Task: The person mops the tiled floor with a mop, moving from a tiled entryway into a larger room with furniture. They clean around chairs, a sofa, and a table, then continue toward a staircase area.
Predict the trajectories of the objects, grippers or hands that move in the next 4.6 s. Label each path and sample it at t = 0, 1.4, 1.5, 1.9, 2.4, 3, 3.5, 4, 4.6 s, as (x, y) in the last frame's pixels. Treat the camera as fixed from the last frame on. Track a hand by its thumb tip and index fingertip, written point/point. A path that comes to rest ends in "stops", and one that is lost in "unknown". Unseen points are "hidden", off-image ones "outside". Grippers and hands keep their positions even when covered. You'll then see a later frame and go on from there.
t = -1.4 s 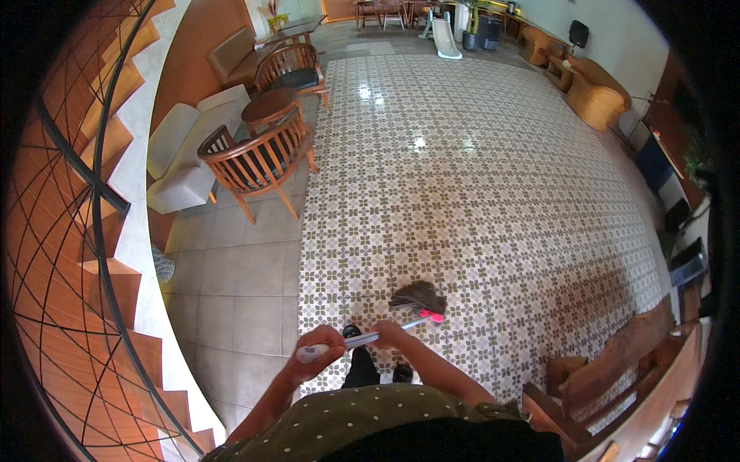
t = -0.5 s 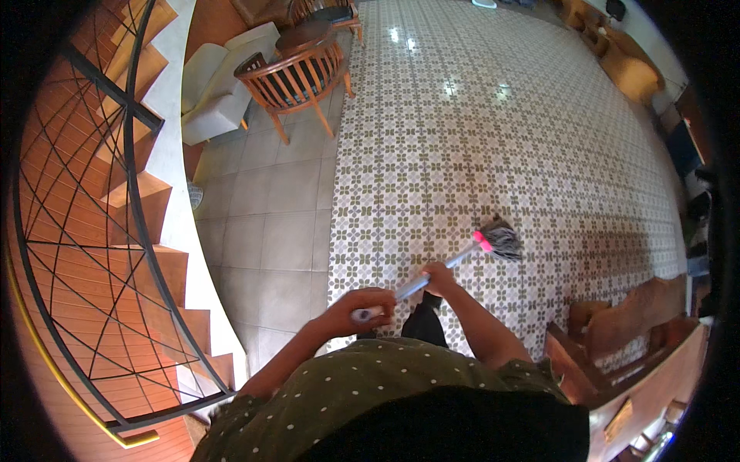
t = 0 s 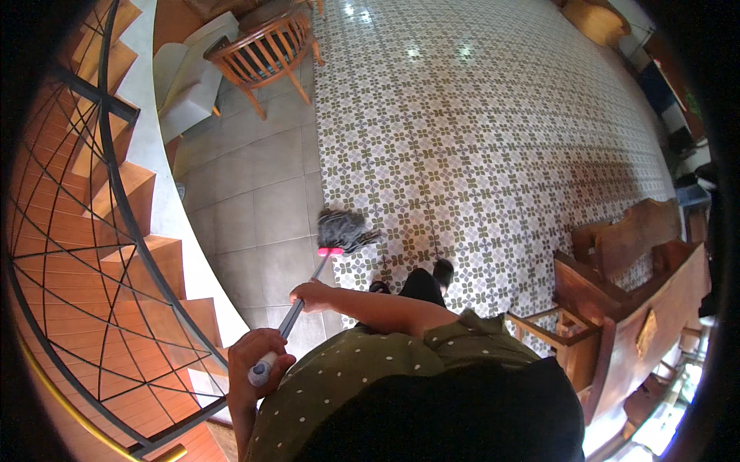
string mop with pink head and gray handle: (312, 281) (465, 357) (427, 375) (306, 421) (380, 455) (469, 451) outside outside outside
left hand: (292, 358)/(278, 354) (405, 433)/(412, 421) (362, 447)/(365, 436) outside outside outside outside outside outside
right hand: (300, 310)/(297, 305) (442, 357)/(437, 351) (403, 370)/(398, 365) (297, 414)/(284, 406) (354, 438)/(358, 433) (460, 433)/(460, 430) (373, 461)/(367, 457) outside outside

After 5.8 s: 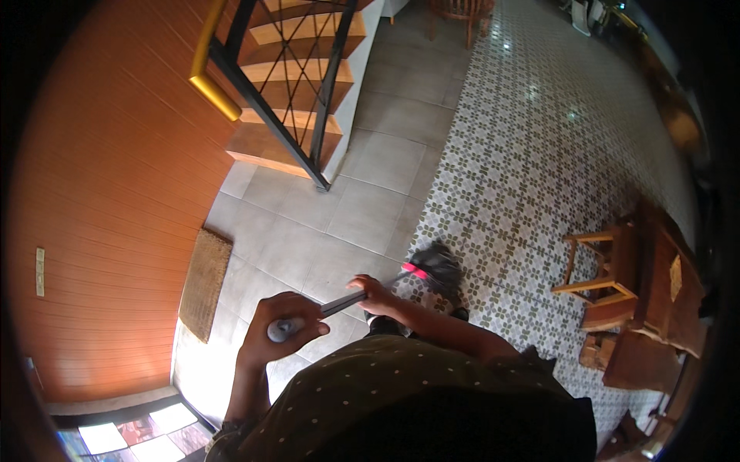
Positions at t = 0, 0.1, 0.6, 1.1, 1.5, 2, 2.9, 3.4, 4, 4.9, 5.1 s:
string mop with pink head and gray handle: (379, 286) (346, 278) (312, 273) (414, 300) (408, 231) (379, 53) outside outside (428, 1) stops
left hand: (329, 332)/(317, 325) (307, 332)/(293, 327) (268, 308)/(259, 305) (345, 297)/(346, 293) (309, 199)/(315, 194) (310, 34)/(312, 32) outside outside outside outside outside
right hand: (354, 296)/(350, 287) (329, 291)/(325, 282) (313, 293)/(318, 284) (406, 302)/(416, 296) (405, 237)/(419, 248) (370, 95)/(389, 98) (378, 21)/(389, 20) outside (420, 17)/(421, 21) (410, 6)/(413, 5) (414, 8)/(416, 7)

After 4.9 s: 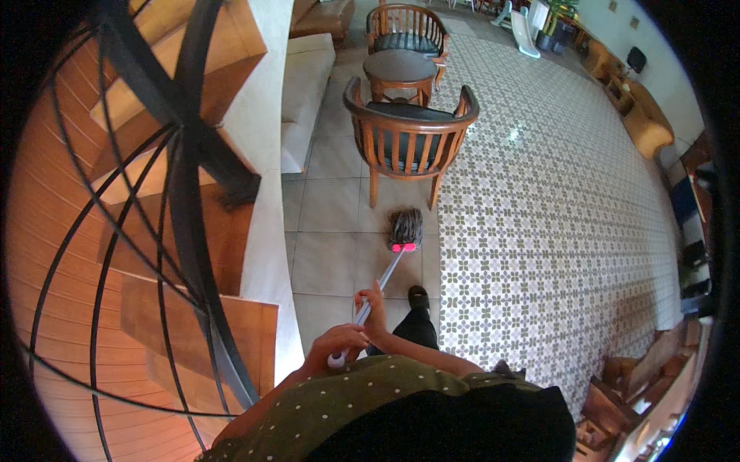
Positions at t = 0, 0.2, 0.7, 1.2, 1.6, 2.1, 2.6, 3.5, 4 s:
string mop with pink head and gray handle: (380, 284) (381, 261) (407, 211) (403, 209) (417, 292) (374, 308) (364, 250) (345, 298) (356, 341)
left hand: (355, 350)/(365, 346) (364, 341)/(368, 336) (416, 264)/(421, 256) (422, 262)/(414, 258) (413, 344)/(404, 337) (384, 387)/(382, 382) (403, 323)/(403, 314) (366, 370)/(352, 368) (351, 405)/(350, 403)
right hand: (354, 298)/(359, 294) (359, 281)/(362, 278) (404, 234)/(397, 224) (384, 240)/(389, 233) (386, 309)/(396, 305) (348, 324)/(359, 322) (361, 292)/(360, 283) (346, 329)/(338, 319) (352, 358)/(348, 346)

